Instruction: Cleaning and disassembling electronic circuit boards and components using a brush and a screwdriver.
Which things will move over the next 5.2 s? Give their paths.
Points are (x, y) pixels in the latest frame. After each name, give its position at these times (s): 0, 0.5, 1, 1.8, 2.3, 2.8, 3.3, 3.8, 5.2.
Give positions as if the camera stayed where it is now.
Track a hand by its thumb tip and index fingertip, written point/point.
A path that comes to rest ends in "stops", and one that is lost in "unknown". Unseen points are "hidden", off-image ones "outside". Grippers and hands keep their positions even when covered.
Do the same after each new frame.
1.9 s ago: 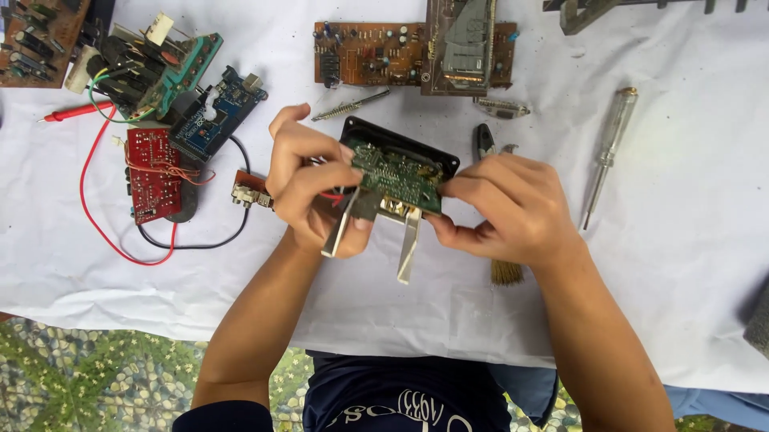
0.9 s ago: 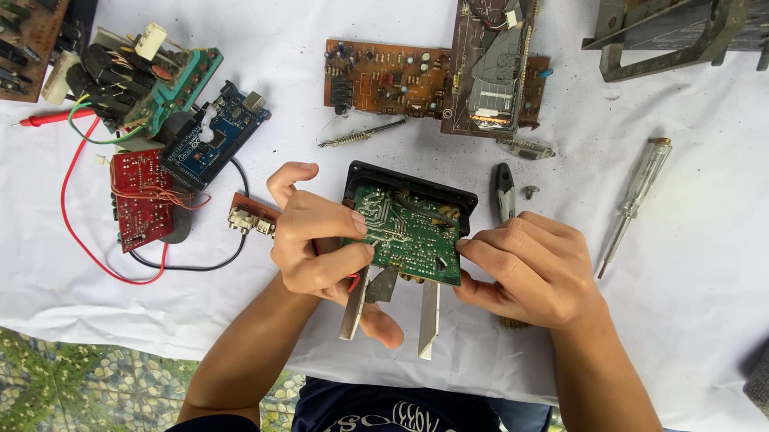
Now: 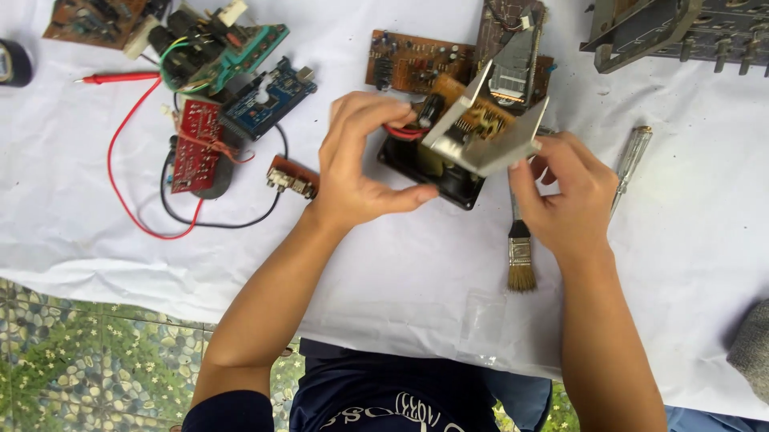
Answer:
circuit board with metal heatsink and black panel: (463, 138) (457, 141) (464, 157) (438, 162) (447, 156) (452, 155) (448, 163) (456, 158) (461, 159)
left hand: (435, 193)/(402, 109) (377, 131)/(388, 119) (391, 134)/(393, 124) (362, 120)/(354, 114) (370, 118)/(369, 115) (377, 118)/(375, 109) (413, 156)/(416, 137) (422, 152)/(417, 139) (424, 154)/(424, 150)
right hand: (524, 155)/(526, 159) (496, 152)/(505, 173) (521, 144)/(523, 174) (484, 157)/(499, 186) (492, 155)/(495, 182) (486, 154)/(502, 185) (486, 155)/(507, 187) (495, 143)/(513, 183) (497, 138)/(500, 179)

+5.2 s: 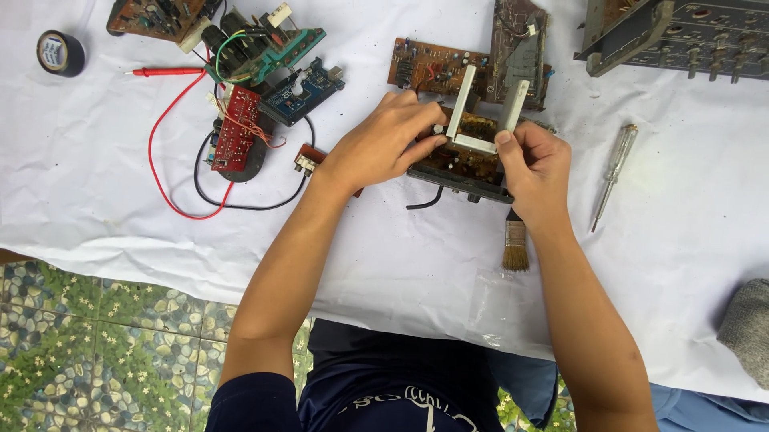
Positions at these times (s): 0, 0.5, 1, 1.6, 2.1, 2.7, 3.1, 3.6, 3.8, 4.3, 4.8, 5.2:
circuit board with metal heatsink and black panel: (473, 144) (474, 145) (474, 146) (477, 155) (474, 161) (473, 163) (468, 164) (476, 167) (475, 167) (470, 164) stops
left hand: (442, 138)/(442, 134) (440, 139)/(435, 136) (439, 140)/(439, 133) (432, 171)/(419, 119) (438, 182)/(412, 156) (436, 172)/(413, 153) (430, 171)/(408, 154) (437, 182)/(409, 162) (431, 178)/(407, 160) (438, 173)/(408, 153) (438, 176)/(410, 151) (435, 170)/(413, 146)
right hand: (505, 127)/(508, 164) (504, 128)/(508, 165) (505, 127)/(508, 165) (514, 159)/(511, 173) (514, 176)/(527, 178) (509, 180)/(524, 183) (504, 186)/(521, 190) (516, 182)/(524, 183) (514, 182)/(527, 185) (504, 184)/(521, 186) stops

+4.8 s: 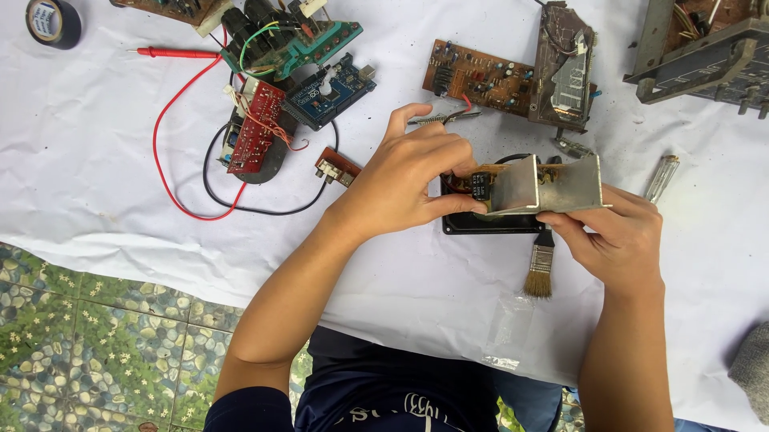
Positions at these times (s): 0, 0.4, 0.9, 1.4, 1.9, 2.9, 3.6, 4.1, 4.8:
left hand: (486, 208)/(457, 178) (483, 200)/(462, 173) (471, 189)/(464, 171) (472, 192)/(460, 172) (475, 187)/(459, 171) (499, 209)/(475, 162) (500, 209)/(471, 165) (501, 210)/(473, 164) (451, 126)/(439, 168)
right hand: (545, 213)/(562, 216) (547, 212)/(563, 215) (545, 215)/(564, 218) (544, 215)/(562, 220) (542, 216)/(563, 221) (546, 215)/(564, 223) (535, 218)/(591, 170) (535, 219)/(595, 178) (558, 175)/(570, 199)

